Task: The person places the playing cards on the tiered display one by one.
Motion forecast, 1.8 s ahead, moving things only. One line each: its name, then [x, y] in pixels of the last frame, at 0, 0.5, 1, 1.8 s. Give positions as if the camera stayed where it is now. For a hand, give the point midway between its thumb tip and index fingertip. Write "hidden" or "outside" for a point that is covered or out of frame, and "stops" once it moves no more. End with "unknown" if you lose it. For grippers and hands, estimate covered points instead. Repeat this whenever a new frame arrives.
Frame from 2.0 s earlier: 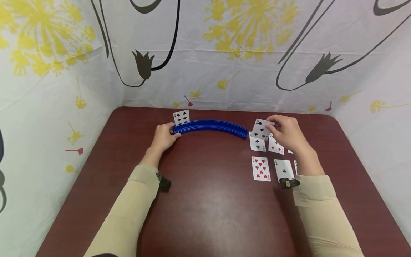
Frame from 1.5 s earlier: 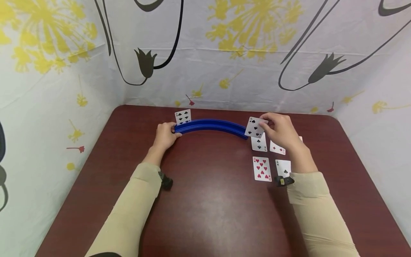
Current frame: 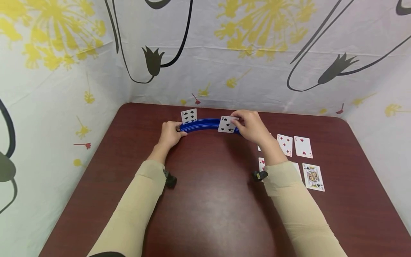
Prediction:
five of spades card: [227, 124] [218, 125] [211, 125] [198, 123]
right hand: [234, 120] [225, 120] [218, 120] [205, 118]

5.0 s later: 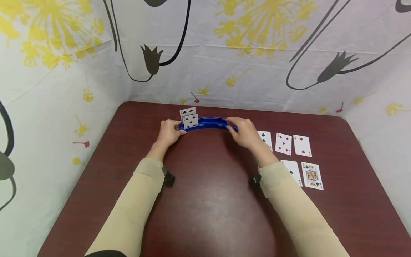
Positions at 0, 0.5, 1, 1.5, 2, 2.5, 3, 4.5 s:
right hand: [230, 123] [238, 123] [249, 123] [259, 123] [269, 123] [278, 126] [284, 129] [304, 140]

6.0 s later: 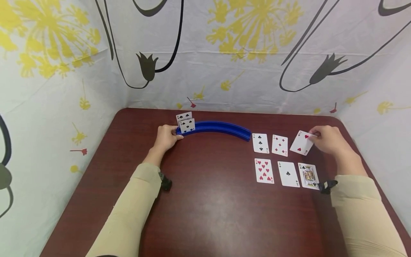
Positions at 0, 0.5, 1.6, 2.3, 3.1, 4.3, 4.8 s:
two of hearts card: [302, 143] [297, 134] [282, 128] [271, 125] [257, 123] [238, 118] [229, 117]
right hand: [314, 135] [309, 128] [293, 123] [282, 120] [268, 117] [247, 112] [238, 111]

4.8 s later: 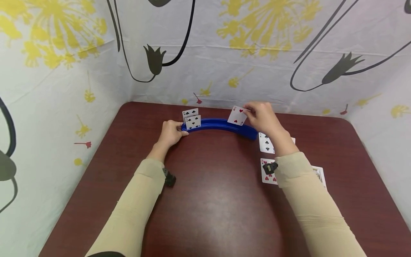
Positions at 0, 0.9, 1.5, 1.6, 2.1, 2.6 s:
two of hearts card: [238, 116] [225, 113] [216, 112] [215, 112] [212, 112] [211, 113]
right hand: [247, 110] [233, 106] [223, 106] [223, 107] [218, 106] [217, 107]

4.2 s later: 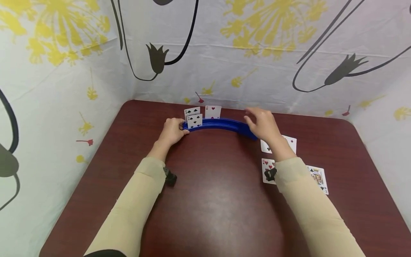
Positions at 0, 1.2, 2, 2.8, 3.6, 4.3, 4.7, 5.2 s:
right hand: [248, 113] [276, 118] [291, 126] [300, 135] [307, 143] [314, 150] [318, 155] [318, 168]

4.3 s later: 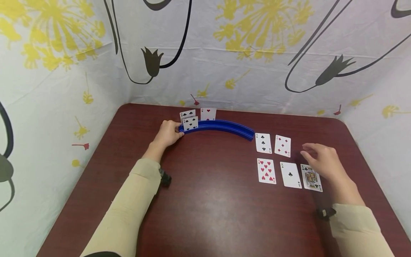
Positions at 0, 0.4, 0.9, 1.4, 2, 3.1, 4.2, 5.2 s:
king of spades card: [311, 178] [311, 178] [311, 178] [312, 177] [312, 177] [314, 174] [313, 155] [304, 147]
right hand: [307, 149] [311, 153] [312, 166] [313, 174] [314, 174] [319, 166] [325, 151] [315, 143]

